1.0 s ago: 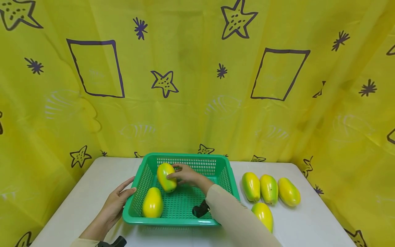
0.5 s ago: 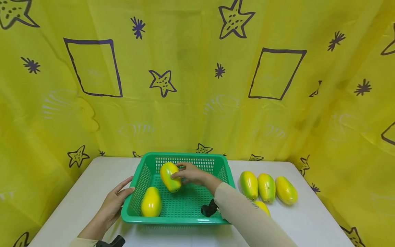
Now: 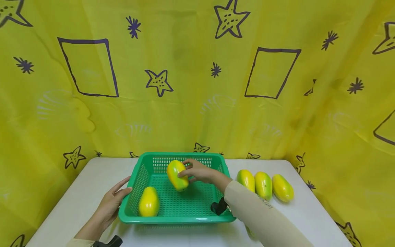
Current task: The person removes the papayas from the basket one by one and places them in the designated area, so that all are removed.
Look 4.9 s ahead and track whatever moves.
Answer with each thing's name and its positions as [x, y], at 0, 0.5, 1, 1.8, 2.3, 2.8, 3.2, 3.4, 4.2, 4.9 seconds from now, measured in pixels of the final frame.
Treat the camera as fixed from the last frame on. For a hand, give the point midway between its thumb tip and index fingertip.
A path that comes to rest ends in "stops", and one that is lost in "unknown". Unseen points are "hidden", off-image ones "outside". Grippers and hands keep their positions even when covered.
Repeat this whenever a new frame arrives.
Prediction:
yellow-green papaya: [178, 175] [183, 177] [191, 179] [212, 185] [221, 189] [231, 192] [245, 198] [252, 201] [271, 209] [278, 211]
right hand: [182, 170] [187, 171] [195, 173] [217, 178] [227, 181] [239, 184] [254, 189] [261, 192] [281, 202] [288, 206]

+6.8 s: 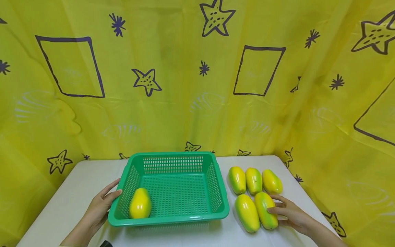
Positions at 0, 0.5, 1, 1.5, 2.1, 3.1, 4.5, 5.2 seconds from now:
right hand: [272, 203] [273, 204] [272, 203] [273, 202] [272, 188] [195, 178] [147, 192] [145, 198]

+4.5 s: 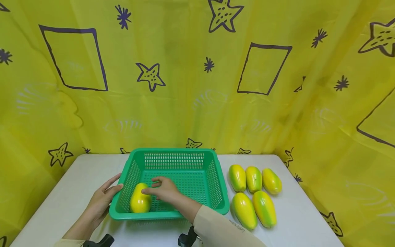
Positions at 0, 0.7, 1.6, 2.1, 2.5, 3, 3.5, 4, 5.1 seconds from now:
yellow-green papaya: [140, 198] [141, 198] [140, 198] [140, 198] [140, 198] [141, 198] [153, 194] [167, 191] [197, 190]
right hand: [149, 187] [146, 193] [144, 194] [144, 194] [144, 194] [146, 193] [158, 188] [172, 185] [204, 184]

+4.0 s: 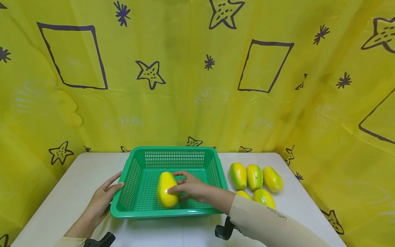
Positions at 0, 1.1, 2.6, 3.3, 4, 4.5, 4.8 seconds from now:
yellow-green papaya: [167, 190] [198, 189] [220, 189] [237, 184] [261, 186] [271, 189] [279, 192]
right hand: [173, 184] [205, 182] [228, 184] [245, 179] [271, 183] [283, 187] [289, 190]

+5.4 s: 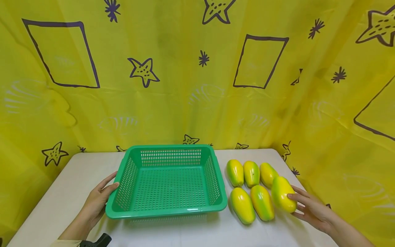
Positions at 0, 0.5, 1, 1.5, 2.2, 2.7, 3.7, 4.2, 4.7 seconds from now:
yellow-green papaya: [284, 195] [285, 201] [285, 203] stops
right hand: [293, 191] [294, 196] [293, 199] [291, 201] [292, 202] [292, 202] [292, 203] [291, 202] [293, 196]

